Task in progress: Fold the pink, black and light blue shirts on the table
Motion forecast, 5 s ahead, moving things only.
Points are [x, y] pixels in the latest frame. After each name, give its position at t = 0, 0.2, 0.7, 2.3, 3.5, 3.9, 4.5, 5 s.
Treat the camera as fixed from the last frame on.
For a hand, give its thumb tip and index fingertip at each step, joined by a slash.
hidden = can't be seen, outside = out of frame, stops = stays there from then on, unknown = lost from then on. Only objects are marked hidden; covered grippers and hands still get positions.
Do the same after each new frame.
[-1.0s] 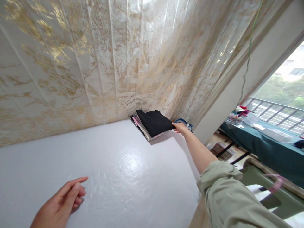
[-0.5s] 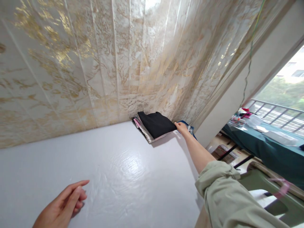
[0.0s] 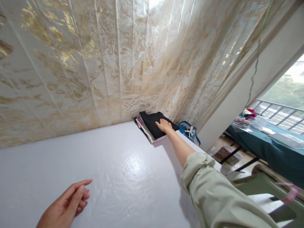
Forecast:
light blue polo shirt with navy sleeves: hidden hidden hidden hidden hidden outside [95, 175] [95, 181]
right hand: [156, 122]/[160, 120] [153, 121]/[157, 118] [124, 147]/[123, 139] [107, 186]/[103, 174] [109, 186]/[105, 176] [107, 185]/[103, 176] [115, 172]/[113, 160] [119, 170]/[117, 171]

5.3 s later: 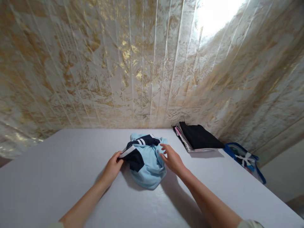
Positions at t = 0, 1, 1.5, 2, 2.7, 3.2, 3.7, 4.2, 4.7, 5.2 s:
light blue polo shirt with navy sleeves: [145, 161] [140, 142] [136, 173] [137, 175] [134, 118] [129, 201] [137, 170] [138, 167] [143, 159] [144, 158]
left hand: [123, 159]/[126, 155] [96, 149]/[93, 148] [75, 155]/[76, 148] [115, 159]/[113, 159] [93, 91]/[92, 86] [163, 172]/[159, 165] [102, 157]/[104, 155] [114, 162]/[111, 152] [115, 168]/[118, 157] [122, 159]/[123, 154]
right hand: [161, 154]/[159, 146] [177, 125]/[178, 127] [179, 159]/[178, 160] [171, 169]/[170, 170] [186, 91]/[183, 90] [146, 128]/[143, 126] [167, 158]/[163, 152] [153, 196]/[145, 194] [167, 177]/[164, 165] [157, 179]/[149, 170]

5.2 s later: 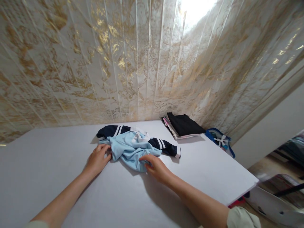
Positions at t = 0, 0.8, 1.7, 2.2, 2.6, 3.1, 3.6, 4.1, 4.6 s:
light blue polo shirt with navy sleeves: [133, 149] [132, 180] [130, 173] [129, 168] [126, 175] [127, 178] [122, 181] [121, 172] [125, 166]
right hand: [147, 167]/[138, 160] [166, 164]/[164, 167] [141, 151]/[141, 142] [134, 203]/[129, 181] [156, 161]/[152, 154] [168, 163]/[163, 159] [155, 154]/[152, 153] [140, 145]/[141, 144] [138, 138]/[141, 131]

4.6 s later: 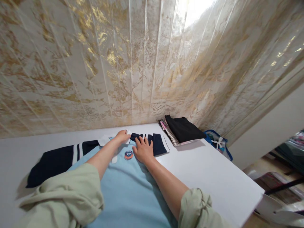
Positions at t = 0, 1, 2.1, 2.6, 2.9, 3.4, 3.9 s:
light blue polo shirt with navy sleeves: [116, 184] [115, 187] [107, 189] [104, 194] [106, 193] [103, 194] [109, 186]
left hand: [131, 134]/[130, 135] [115, 157]/[116, 150] [51, 153]/[52, 160] [68, 152]/[67, 154] [87, 153]/[83, 152] [51, 152]/[53, 149] [99, 139]/[99, 139]
right hand: [133, 147]/[136, 138] [134, 139]/[136, 132] [105, 154]/[106, 144] stops

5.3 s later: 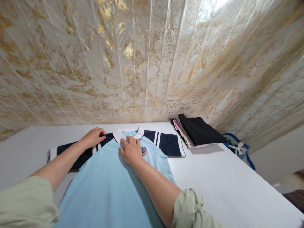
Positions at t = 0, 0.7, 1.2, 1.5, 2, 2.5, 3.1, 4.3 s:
left hand: [106, 137]/[105, 136] [106, 135]/[106, 133] [104, 144]/[104, 139] [104, 144]/[104, 139] [104, 143]/[99, 136] stops
right hand: [120, 148]/[121, 141] [121, 147]/[121, 139] [123, 134]/[125, 128] [114, 131]/[114, 129] [115, 134]/[114, 126] [106, 144]/[110, 135] [151, 143]/[153, 135] [106, 128]/[104, 116]

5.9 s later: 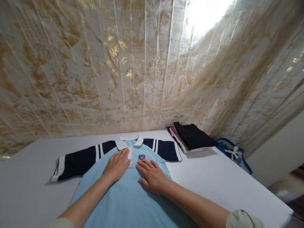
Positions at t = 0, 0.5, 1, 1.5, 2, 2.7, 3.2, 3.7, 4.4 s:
left hand: [129, 160]/[130, 151] [105, 166]/[104, 155] [97, 160]/[91, 154] [101, 163]/[96, 156] [101, 163]/[96, 156] [119, 150]/[116, 143] [119, 146]/[116, 140] [94, 178]/[94, 165] [97, 213]/[95, 190]
right hand: [138, 181]/[135, 165] [156, 171]/[155, 159] [166, 157]/[166, 149] [163, 152]/[166, 146] [160, 154]/[162, 146] [141, 150]/[142, 142] [137, 156]/[140, 146] [142, 160]/[145, 149] [155, 192]/[156, 172]

